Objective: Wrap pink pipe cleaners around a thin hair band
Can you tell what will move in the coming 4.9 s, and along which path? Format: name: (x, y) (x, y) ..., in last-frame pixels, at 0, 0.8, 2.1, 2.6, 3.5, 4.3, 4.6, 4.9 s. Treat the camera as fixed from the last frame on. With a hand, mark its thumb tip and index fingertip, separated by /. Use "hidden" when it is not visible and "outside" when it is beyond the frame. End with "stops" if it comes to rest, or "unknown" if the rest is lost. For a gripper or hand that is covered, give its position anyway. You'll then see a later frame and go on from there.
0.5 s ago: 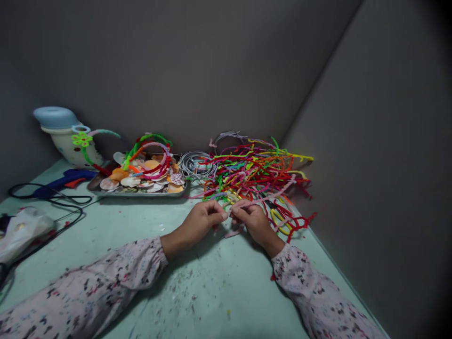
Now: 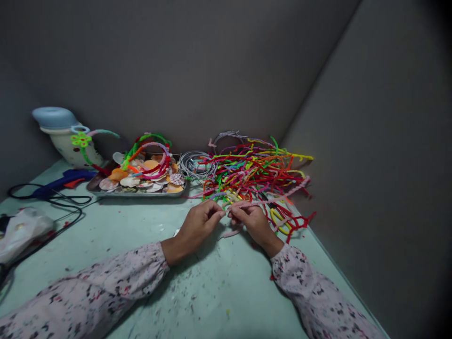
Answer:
long pink pipe cleaner: (277, 198) (262, 193) (290, 199) (314, 213) (292, 211) (309, 242) (302, 257) (301, 256)
thin pink-wrapped hair band: (230, 234) (228, 233) (235, 222) (230, 209) (219, 194) (212, 187) stops
left hand: (223, 212)/(222, 217) (223, 211)/(221, 219) (223, 227)/(223, 227) (220, 210)/(222, 207) (216, 194)/(224, 194) (222, 205)/(224, 201) stops
right hand: (232, 209)/(229, 211) (236, 206)/(229, 208) (245, 195)/(243, 198) (244, 196)/(240, 200) (239, 199)/(236, 200) (236, 205)/(237, 204) (233, 208)/(235, 207) (232, 210)/(234, 209)

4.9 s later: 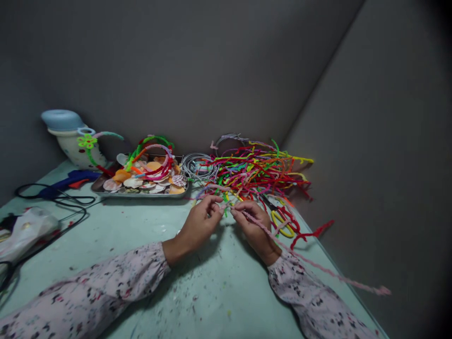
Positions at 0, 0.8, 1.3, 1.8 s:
long pink pipe cleaner: (302, 258) (306, 264) (305, 270) (294, 269)

